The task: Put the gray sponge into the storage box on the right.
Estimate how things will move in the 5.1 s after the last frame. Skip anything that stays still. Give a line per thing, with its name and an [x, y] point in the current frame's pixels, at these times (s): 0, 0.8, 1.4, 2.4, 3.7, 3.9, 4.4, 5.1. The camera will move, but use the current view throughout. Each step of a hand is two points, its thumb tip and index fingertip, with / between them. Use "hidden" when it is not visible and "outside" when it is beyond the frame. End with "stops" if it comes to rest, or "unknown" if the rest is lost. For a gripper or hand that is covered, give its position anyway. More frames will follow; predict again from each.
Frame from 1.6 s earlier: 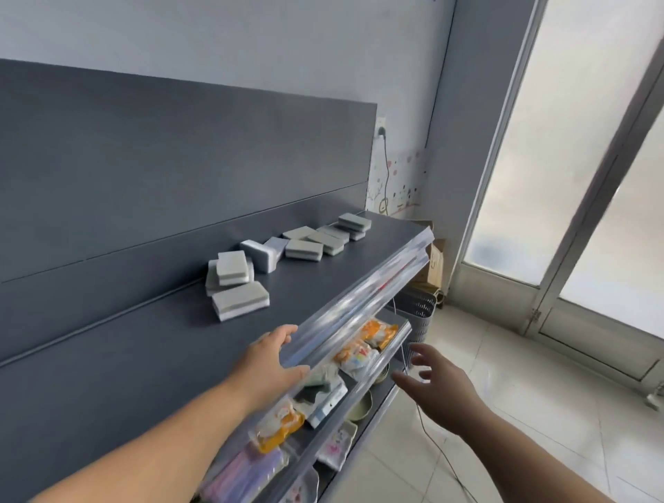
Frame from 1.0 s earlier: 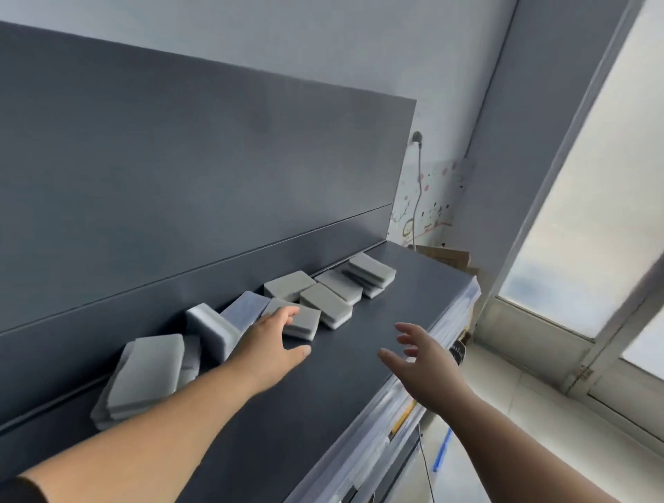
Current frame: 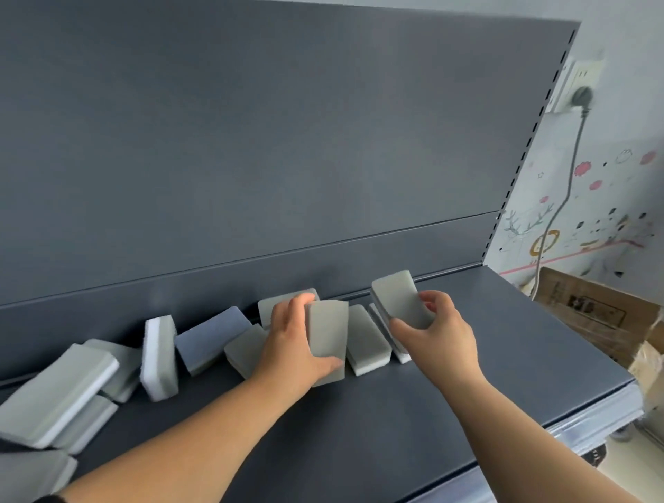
gray sponge: [400, 301] outside hidden hidden hidden hidden hidden hidden

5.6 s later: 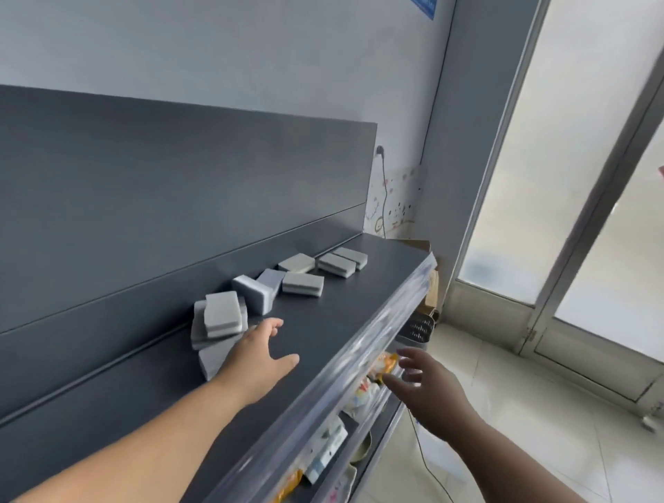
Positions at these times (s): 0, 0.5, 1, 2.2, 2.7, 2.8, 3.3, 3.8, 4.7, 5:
gray sponge: [303, 283] [303, 283] [322, 291] hidden hidden hidden hidden hidden hidden hidden
gray sponge: [336, 264] [336, 264] [333, 272] outside hidden hidden hidden outside outside outside
left hand: [297, 352]/[282, 318] [314, 289]/[299, 271] [326, 285]/[319, 284] unknown
right hand: [382, 374]/[394, 348] [346, 283]/[348, 272] [340, 266]/[339, 268] outside unknown

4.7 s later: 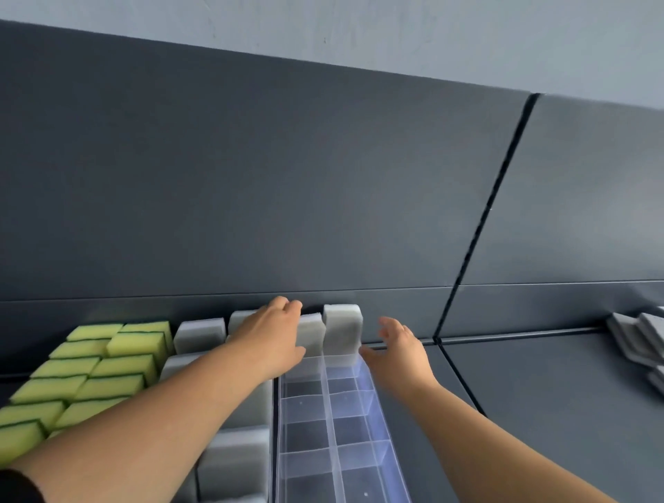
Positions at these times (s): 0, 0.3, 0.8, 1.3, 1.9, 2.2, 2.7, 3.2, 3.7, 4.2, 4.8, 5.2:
gray sponge: outside outside outside outside outside outside outside outside outside outside outside [414, 502]
gray sponge: outside outside outside outside outside outside outside outside outside outside outside [437, 422]
left hand: [305, 342]/[296, 306] [387, 385]/[377, 333] outside outside outside outside outside outside outside outside outside [413, 489]/[363, 481]
right hand: [365, 345]/[378, 320] [441, 398]/[446, 370] outside outside outside outside outside outside outside outside outside [444, 428]/[431, 394]

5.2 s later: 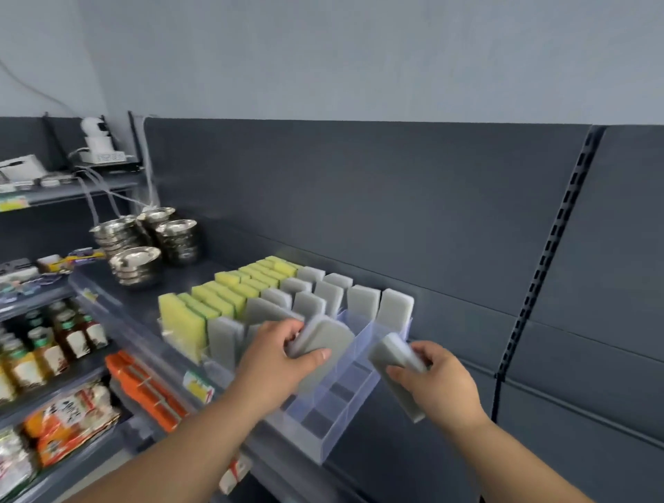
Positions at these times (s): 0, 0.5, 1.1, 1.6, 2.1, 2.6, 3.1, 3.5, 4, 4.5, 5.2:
gray sponge: [324, 351] [356, 294] [355, 314] [357, 316] [353, 311] stops
gray sponge: [399, 373] [394, 301] [379, 315] [381, 327] stops
left hand: [329, 349]/[310, 330] [350, 291]/[355, 272] [346, 309]/[354, 297] [345, 312]/[358, 298] [402, 360]/[413, 321] outside outside outside outside outside unknown
right hand: [389, 364]/[400, 348] [393, 302]/[410, 295] [386, 315]/[401, 297] [386, 331]/[400, 325] [452, 414]/[483, 400] unknown

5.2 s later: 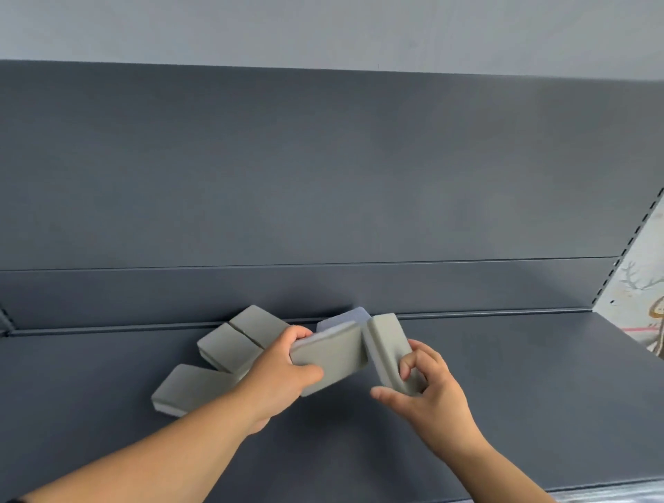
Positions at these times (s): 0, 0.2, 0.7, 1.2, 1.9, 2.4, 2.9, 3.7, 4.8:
gray sponge: [330, 358] [335, 361] [304, 354] [146, 361] hidden outside outside outside outside
gray sponge: [392, 355] [397, 361] [389, 363] [248, 353] outside outside outside outside outside
left hand: [320, 371]/[321, 341] [322, 372]/[326, 344] [304, 355]/[298, 330] [155, 356]/[138, 330] unknown
right hand: [373, 398]/[404, 386] [385, 388]/[406, 383] [382, 391]/[402, 348] [252, 367]/[276, 344] outside outside outside outside outside

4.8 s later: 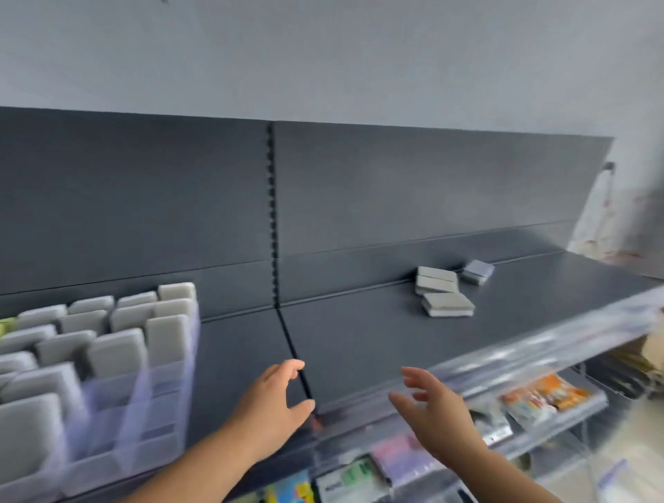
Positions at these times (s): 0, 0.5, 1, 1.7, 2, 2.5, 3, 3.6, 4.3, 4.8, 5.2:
gray sponge: [448, 304] [448, 304] [448, 304] [448, 304] [496, 306] [481, 307] [498, 311] [518, 300] [416, 440] outside outside
blue-gray sponge: [478, 272] [478, 272] [478, 272] [478, 272] [478, 272] [473, 278] [507, 291] [540, 283] [448, 382] [321, 500] [208, 383]
left hand: [314, 396]/[307, 358] [530, 407]/[503, 365] [486, 292]/[472, 271] [465, 291]/[439, 277] [506, 285]/[490, 292] [483, 288]/[473, 289] [507, 298]/[483, 292] [531, 283]/[515, 283] [430, 426]/[414, 415] outside outside
right hand: [388, 397]/[398, 372] outside [554, 308]/[559, 300] [483, 278]/[477, 262] [498, 284]/[484, 268] [492, 278]/[476, 272] [526, 284]/[520, 282] [553, 263]/[552, 280] [460, 374]/[443, 376] outside/[327, 472] [223, 373]/[220, 350]

